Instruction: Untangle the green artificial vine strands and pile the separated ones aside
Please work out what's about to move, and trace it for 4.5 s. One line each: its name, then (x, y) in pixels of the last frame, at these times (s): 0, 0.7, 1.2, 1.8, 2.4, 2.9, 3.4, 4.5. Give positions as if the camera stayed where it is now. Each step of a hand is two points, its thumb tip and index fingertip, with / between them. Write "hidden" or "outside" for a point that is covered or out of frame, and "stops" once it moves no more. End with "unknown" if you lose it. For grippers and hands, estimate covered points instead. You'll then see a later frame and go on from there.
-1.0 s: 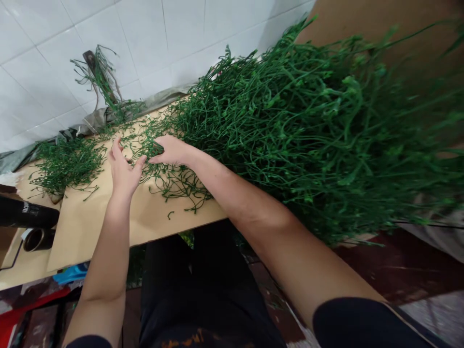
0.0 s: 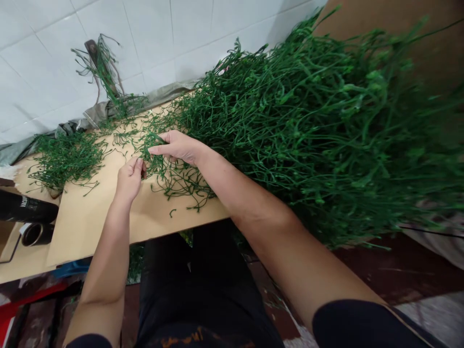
small tangle of green vine strands: (152, 150) (165, 143) (152, 141) (150, 145) (149, 152) (149, 151) (156, 142) (157, 137)
left hand: (142, 158)/(144, 172) (165, 181)/(161, 197) (146, 144)/(156, 153) (146, 148)/(156, 159) (148, 162)/(153, 169) (153, 160)/(154, 174) (153, 172)/(153, 186) (154, 144)/(156, 150)
right hand: (144, 153)/(154, 154) (173, 129)/(175, 134) unknown

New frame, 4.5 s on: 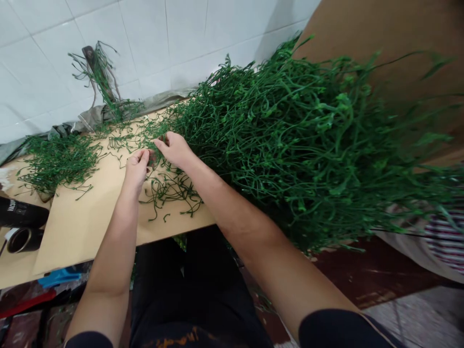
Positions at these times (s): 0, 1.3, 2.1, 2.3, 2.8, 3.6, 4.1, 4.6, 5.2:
small tangle of green vine strands: (152, 143) (158, 144) (153, 156) (151, 159) (161, 160) (156, 143) (162, 154) (151, 152) (156, 160)
left hand: (149, 149)/(151, 155) (160, 152)/(158, 158) (116, 149)/(121, 153) (119, 153)/(121, 157) (168, 153)/(164, 153) (140, 138)/(139, 146) (168, 147)/(164, 142) (147, 135)/(148, 141) (150, 155)/(147, 144)
right hand: (153, 141)/(163, 148) (162, 147)/(168, 148) (159, 157)/(176, 172) (169, 142)/(182, 163) (171, 142)/(186, 159) (188, 134)/(205, 153) (171, 142)/(173, 152) (177, 140)/(181, 145) (171, 135)/(176, 154)

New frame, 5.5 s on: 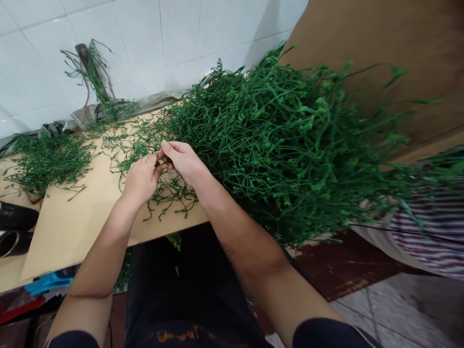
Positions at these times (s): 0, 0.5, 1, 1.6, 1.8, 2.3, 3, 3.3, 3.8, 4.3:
small tangle of green vine strands: (144, 155) (142, 150) (138, 150) (146, 148) (144, 145) (153, 144) (150, 131) (147, 134) (150, 151) (149, 156)
left hand: (164, 164)/(163, 159) (154, 173)/(158, 181) (151, 175)/(151, 190) (150, 179)/(148, 173) (148, 160)/(138, 148) (137, 140)/(144, 135) (143, 147)/(139, 138) (145, 134)/(143, 126) (141, 135)/(140, 146) (130, 135)/(128, 139)
right hand: (156, 137)/(163, 157) (156, 139)/(158, 152) (159, 131)/(159, 142) (159, 125)/(160, 136) (151, 133)/(156, 146) (160, 151)/(166, 132) (166, 120)/(170, 136) (161, 138)/(168, 152) (160, 146)/(169, 161) (169, 146)/(174, 163)

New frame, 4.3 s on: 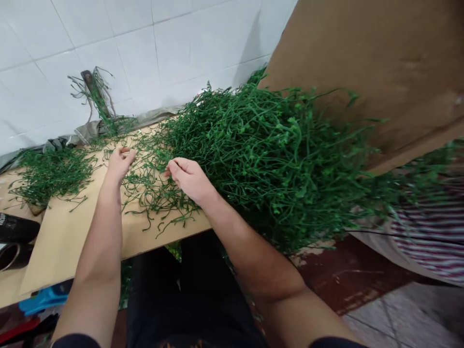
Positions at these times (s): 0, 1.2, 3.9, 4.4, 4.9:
small tangle of green vine strands: (149, 169) (157, 187) (165, 188) (165, 182) (165, 172)
left hand: (131, 150)/(129, 153) (147, 153)/(159, 165) unknown
right hand: (166, 160)/(171, 176) (162, 155)/(167, 172) (167, 156)/(167, 167) (170, 153)/(169, 163) (176, 126)/(176, 143)

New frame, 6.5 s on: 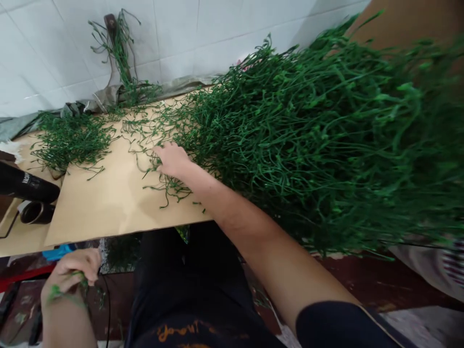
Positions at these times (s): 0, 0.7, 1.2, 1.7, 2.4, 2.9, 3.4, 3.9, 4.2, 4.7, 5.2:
small tangle of green vine strands: (173, 130) (173, 130) (173, 130) (173, 130) (173, 130) (173, 128) (167, 137) (166, 132) (169, 136) (170, 126) (190, 118)
long curved green vine strand: hidden (179, 89) (176, 35) (182, 85) (243, 44) hidden hidden hidden hidden hidden hidden
thin green vine sprig: hidden hidden hidden hidden hidden hidden (133, 137) (89, 236) hidden hidden hidden
left hand: (82, 276)/(87, 287) (91, 251)/(95, 253) (169, 123)/(151, 100) (181, 123)/(176, 134) (181, 159)/(175, 175) (176, 155)/(168, 143) (113, 110)/(132, 125) (91, 247)/(93, 249) (92, 262)/(79, 276) (97, 204)/(100, 203) (174, 134)/(173, 131)
right hand: (159, 170)/(154, 153) (177, 104)/(175, 108) (172, 52)/(170, 70) (178, 83)/(181, 100) (225, 50)/(219, 84) (185, 109)/(190, 123) (169, 142)/(181, 156) (172, 159)/(173, 144) (178, 151)/(184, 146) (192, 92)/(188, 93) (203, 45)/(202, 59)

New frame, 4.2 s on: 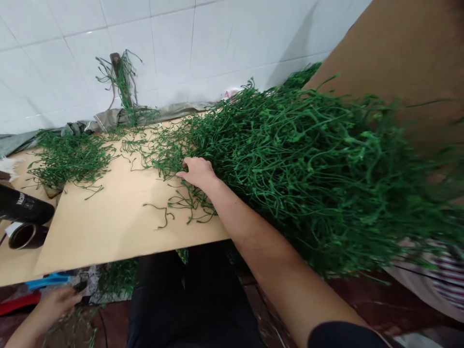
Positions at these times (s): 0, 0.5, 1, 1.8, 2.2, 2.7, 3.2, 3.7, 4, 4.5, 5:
small tangle of green vine strands: (168, 157) (170, 150) (189, 143) (157, 152) (166, 167) (173, 171) (178, 149) (175, 150) (179, 149) (183, 161) (175, 156)
left hand: (85, 292)/(69, 310) (97, 228)/(99, 226) (173, 155)/(172, 153) (152, 129)/(144, 132) (163, 146)/(159, 156) (169, 161)/(163, 179) (177, 177)/(166, 198) (151, 160)/(147, 158) (177, 163)/(167, 152) (167, 154)/(177, 144) (172, 163)/(164, 136)
right hand: (177, 172)/(183, 167) (191, 122)/(188, 122) (202, 88)/(200, 98) (157, 149)/(154, 142) (165, 149)/(168, 148) (176, 143)/(166, 140) (191, 129)/(185, 130) (177, 130)/(190, 137) (184, 130)/(192, 140) (184, 146)/(189, 145) (187, 161)/(179, 161)

